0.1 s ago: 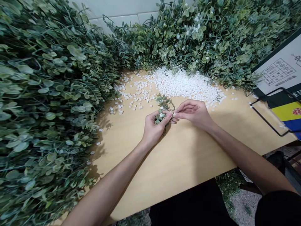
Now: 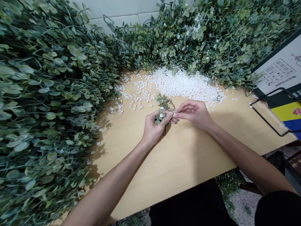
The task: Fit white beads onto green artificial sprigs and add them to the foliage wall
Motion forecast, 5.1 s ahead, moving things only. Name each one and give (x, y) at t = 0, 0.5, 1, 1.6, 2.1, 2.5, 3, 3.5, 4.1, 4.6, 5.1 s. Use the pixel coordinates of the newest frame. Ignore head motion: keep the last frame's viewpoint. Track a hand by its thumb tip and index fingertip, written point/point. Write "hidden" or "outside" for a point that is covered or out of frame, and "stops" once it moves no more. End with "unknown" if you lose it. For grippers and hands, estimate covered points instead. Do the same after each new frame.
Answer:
green artificial sprig with white beads: (160, 117) (161, 118) (161, 118) (182, 119) hidden hidden hidden hidden hidden hidden hidden
green artificial sprig with looped stem: (164, 101) (164, 101) (164, 101) (164, 101) (164, 101) (163, 102) (163, 100) (166, 106) (175, 119) stops
left hand: (174, 114)/(173, 116) (174, 116)/(174, 117) (174, 115)/(174, 118) (172, 115)/(170, 106) (148, 105)/(154, 106) (157, 108)/(153, 106) (165, 111)/(158, 105) (162, 111)/(156, 109) (170, 112)/(159, 109) (172, 114)/(166, 112) (171, 113)/(161, 108)
right hand: (175, 117)/(178, 112) (174, 118)/(179, 112) (174, 118)/(178, 114) (189, 116)/(193, 105) (254, 151)/(254, 127) (170, 106)/(170, 101) (164, 118)/(169, 101) (172, 119)/(176, 97) (210, 92)/(211, 87) (206, 93)/(201, 92) (194, 98)/(190, 95)

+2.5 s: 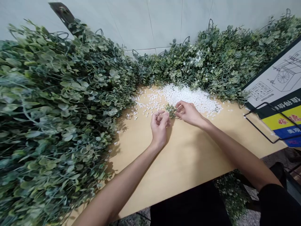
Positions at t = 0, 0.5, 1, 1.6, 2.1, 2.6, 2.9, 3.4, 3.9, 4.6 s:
green artificial sprig with looped stem: (171, 111) (172, 109) (174, 113) (181, 124) (183, 123) (182, 124) (182, 127) (181, 127) stops
small white bead: hidden hidden hidden hidden hidden hidden hidden hidden (191, 109) (182, 117)
left hand: (168, 114)/(164, 113) (173, 117)/(167, 112) (172, 117)/(167, 115) (178, 118)/(169, 115) (179, 119)/(174, 118) (179, 119)/(170, 115) (180, 119)/(177, 117) (180, 120)/(177, 116) (178, 118)/(178, 120) (180, 119)/(179, 125)
right hand: (177, 114)/(177, 110) (174, 121)/(177, 109) (180, 124)/(182, 106) (209, 104)/(210, 100) (206, 105)/(202, 104) (196, 108)/(193, 105) (196, 109)/(194, 106) (195, 111)/(192, 111) (194, 110)/(191, 110) (184, 118)/(185, 114)

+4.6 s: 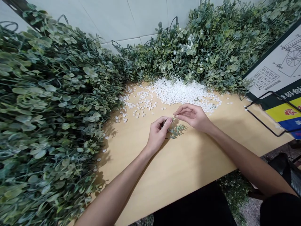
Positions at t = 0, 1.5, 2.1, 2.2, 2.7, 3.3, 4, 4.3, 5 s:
green artificial sprig with looped stem: (175, 130) (174, 130) (174, 130) (174, 130) (171, 126) (169, 123) stops
small white bead: (174, 116) (175, 120) (174, 120) (174, 120) (170, 117) (166, 117) (166, 119) (163, 118) (161, 118)
left hand: (172, 119)/(173, 125) (174, 120)/(174, 125) (174, 121)/(174, 125) (174, 121)/(174, 125) (178, 123)/(172, 118) (176, 122)/(169, 121) (176, 122)/(173, 117) (174, 120)/(172, 117) (172, 119)/(172, 117)
right hand: (177, 118)/(178, 113) (175, 122)/(178, 115) (174, 125)/(177, 116) (175, 125)/(178, 116) (185, 105)/(187, 100) (190, 107)/(187, 103) (191, 106)/(187, 103) (191, 106)/(187, 105) (188, 109)/(184, 106)

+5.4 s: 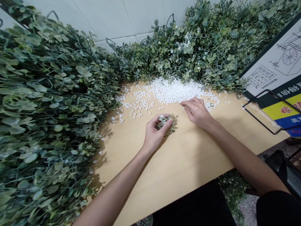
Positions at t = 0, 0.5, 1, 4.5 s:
right hand: (186, 108)/(180, 106) (184, 108)/(179, 107) (185, 109)/(180, 106) (180, 208)/(186, 219)

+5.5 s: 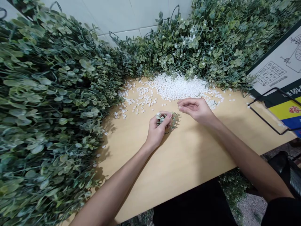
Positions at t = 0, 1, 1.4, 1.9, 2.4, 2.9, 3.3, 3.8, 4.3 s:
small white bead: (178, 104) (177, 110) (176, 113) (176, 114) (176, 114) (177, 114) (176, 114) (174, 115) (174, 116)
right hand: (178, 110)/(179, 107) (176, 114)/(177, 110) (175, 118)/(175, 112) (176, 118)/(175, 113) (176, 117)/(175, 113) (176, 117)/(175, 113) (176, 118)/(175, 114) stops

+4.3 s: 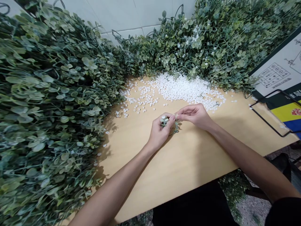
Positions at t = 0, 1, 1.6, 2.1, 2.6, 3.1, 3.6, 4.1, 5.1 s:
green artificial sprig with looped stem: (170, 123) (169, 123) (165, 119) (164, 117) (163, 118) stops
small white bead: hidden hidden hidden hidden hidden hidden (192, 99) (183, 108) (179, 112)
left hand: (176, 117)/(175, 121) (175, 117)/(174, 121) (180, 121)/(167, 119) (177, 118)/(169, 114) (175, 116)/(172, 115) (173, 114)/(173, 117) (173, 114)/(173, 116) (174, 115)/(173, 117) (175, 115)/(174, 119)
right hand: (177, 119)/(176, 116) (176, 121)/(175, 116) (201, 93)/(201, 93) (201, 100)/(198, 99) (195, 101)/(195, 101) (195, 101)/(192, 101) (191, 101)/(193, 96) (182, 112)/(185, 105) (180, 114)/(182, 110)

